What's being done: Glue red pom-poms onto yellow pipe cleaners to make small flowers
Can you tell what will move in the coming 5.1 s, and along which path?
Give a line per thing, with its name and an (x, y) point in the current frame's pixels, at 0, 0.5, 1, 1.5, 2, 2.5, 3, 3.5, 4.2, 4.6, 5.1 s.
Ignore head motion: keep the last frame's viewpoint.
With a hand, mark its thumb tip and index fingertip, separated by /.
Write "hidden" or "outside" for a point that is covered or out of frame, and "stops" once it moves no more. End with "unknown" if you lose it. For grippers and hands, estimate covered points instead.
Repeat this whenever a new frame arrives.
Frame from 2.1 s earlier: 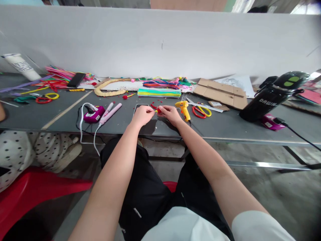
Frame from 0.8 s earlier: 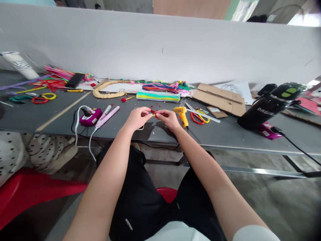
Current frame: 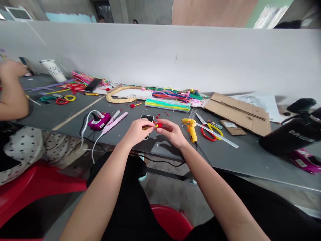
red pom-pom flower on yellow stem: (156, 126) (165, 126) (162, 130) (159, 129) (166, 134) (166, 136) (166, 137) (166, 141) (155, 126) (161, 133) (165, 140)
left hand: (155, 127)/(156, 128) (164, 127)/(163, 130) (161, 132)/(160, 134) (158, 132)/(159, 137) (164, 135)/(164, 141) (164, 137)/(164, 142) (165, 138)/(164, 144) (166, 141)/(163, 147) (154, 129)/(155, 132) (161, 133)/(160, 139) (166, 140)/(162, 147)
right hand: (159, 130)/(157, 122) (167, 132)/(166, 121) (179, 139)/(177, 132) (176, 140)/(172, 134) (172, 137)/(171, 135) (179, 130)/(179, 137) (173, 133)/(169, 136) (170, 135)/(170, 138) (175, 134)/(179, 143) (171, 142)/(171, 124) (169, 144)/(167, 139)

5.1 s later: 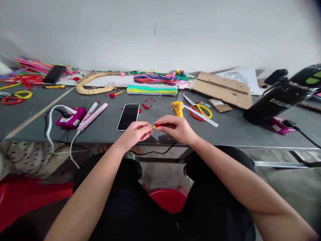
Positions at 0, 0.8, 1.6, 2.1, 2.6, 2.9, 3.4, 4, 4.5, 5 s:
red pom-pom flower on yellow stem: (154, 127) (154, 127) (155, 126) (154, 125) (155, 127) (155, 128) (154, 127) (149, 126) (149, 117) (146, 116)
left hand: (154, 126)/(152, 134) (155, 127)/(154, 131) (154, 128)/(153, 131) (153, 127)/(153, 131) (154, 128)/(153, 134) (153, 128)/(152, 133) (148, 126)/(145, 133) (139, 124)/(135, 133) (141, 115)/(137, 125) (135, 119)/(132, 126)
right hand: (158, 130)/(155, 125) (158, 131)/(155, 126) (158, 129)/(155, 125) (157, 132)/(154, 118) (157, 131)/(155, 126) (156, 132)/(156, 127) (157, 131)/(157, 126) (157, 128)/(156, 125) (156, 118)/(154, 116) (152, 116)/(150, 113)

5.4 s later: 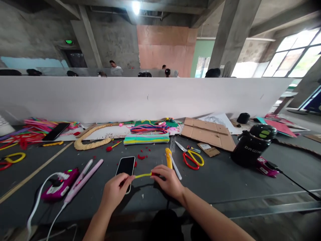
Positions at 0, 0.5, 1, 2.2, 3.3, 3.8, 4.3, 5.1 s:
red pom-pom flower on yellow stem: (144, 175) (145, 175) (147, 175) (147, 152) stops
left hand: (132, 176)/(127, 184) (130, 176)/(129, 167) (141, 179)/(146, 175) (144, 151)/(142, 154) (144, 153)/(142, 155) (145, 155)/(143, 157) stops
right hand: (152, 176)/(149, 171) (154, 175)/(151, 173) (149, 179)/(146, 176) (147, 158)/(148, 151) (149, 151)/(148, 151) (149, 153)/(150, 153) stops

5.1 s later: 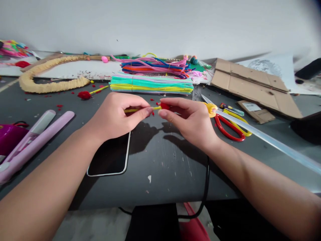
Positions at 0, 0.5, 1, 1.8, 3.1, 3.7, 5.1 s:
red pom-pom flower on yellow stem: (156, 108) (157, 109) (143, 93) (142, 90) (147, 98) stops
yellow hot glue gun: (210, 110) (210, 110) (210, 110) (198, 113) (179, 114) stops
left hand: (153, 111)/(150, 117) (155, 113)/(153, 117) (142, 97)/(137, 109) (141, 98)/(135, 108) (145, 104)/(145, 106) (144, 105)/(146, 108) (147, 103)/(141, 115)
right hand: (160, 111)/(159, 104) (160, 112)/(159, 105) (157, 118)/(159, 94) (192, 124)/(201, 127) (164, 125)/(171, 128) (163, 123)/(173, 128) (163, 122)/(174, 129)

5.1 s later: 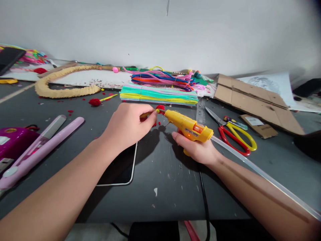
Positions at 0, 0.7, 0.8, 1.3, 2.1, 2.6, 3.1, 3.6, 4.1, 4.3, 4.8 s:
red pom-pom flower on yellow stem: (157, 110) (156, 110) (157, 110) (156, 109) (150, 104) (149, 105) (145, 105) (144, 107) (160, 115) (163, 118) (164, 117)
yellow hot glue gun: (190, 128) (190, 127) (191, 127) (190, 128) (199, 117) (203, 116) stops
left hand: (157, 114)/(150, 125) (157, 113)/(147, 126) (156, 113)/(147, 125) (155, 114)/(145, 125) (150, 107)/(147, 119) (149, 109)/(146, 120) (144, 108)/(136, 120) (144, 110)/(136, 121) (163, 122)/(155, 128) (167, 123)/(156, 131) (169, 123)/(160, 130)
right hand: (172, 133)/(181, 140) (173, 133)/(182, 140) (173, 133)/(182, 141) (172, 134)/(182, 141) (188, 125)/(191, 124) (210, 134)/(219, 128) (167, 124)/(163, 122) (163, 118)/(163, 118) (165, 126)/(169, 134) (166, 128)/(169, 132) (166, 129)/(166, 131)

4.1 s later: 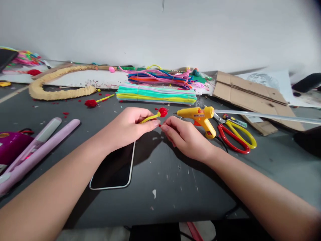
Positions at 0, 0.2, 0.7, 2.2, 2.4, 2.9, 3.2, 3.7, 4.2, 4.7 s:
red pom-pom flower on yellow stem: (157, 115) (160, 118) (161, 117) (166, 115) (157, 113) (154, 117) (156, 122) (159, 124) stops
left hand: (160, 122)/(153, 129) (164, 123)/(154, 131) (166, 123)/(157, 131) (167, 122)/(162, 129) (159, 118)/(154, 125) (151, 120)/(148, 126) (152, 125)/(148, 130) (152, 126)/(152, 130) stops
right hand: (162, 126)/(167, 134) (163, 128)/(167, 132) (163, 130)/(164, 131) (166, 122)/(167, 128) (165, 121)/(166, 125) (167, 118)/(168, 123) (165, 120)/(167, 124) (164, 120)/(166, 124) (163, 121)/(166, 125) (162, 122)/(166, 126)

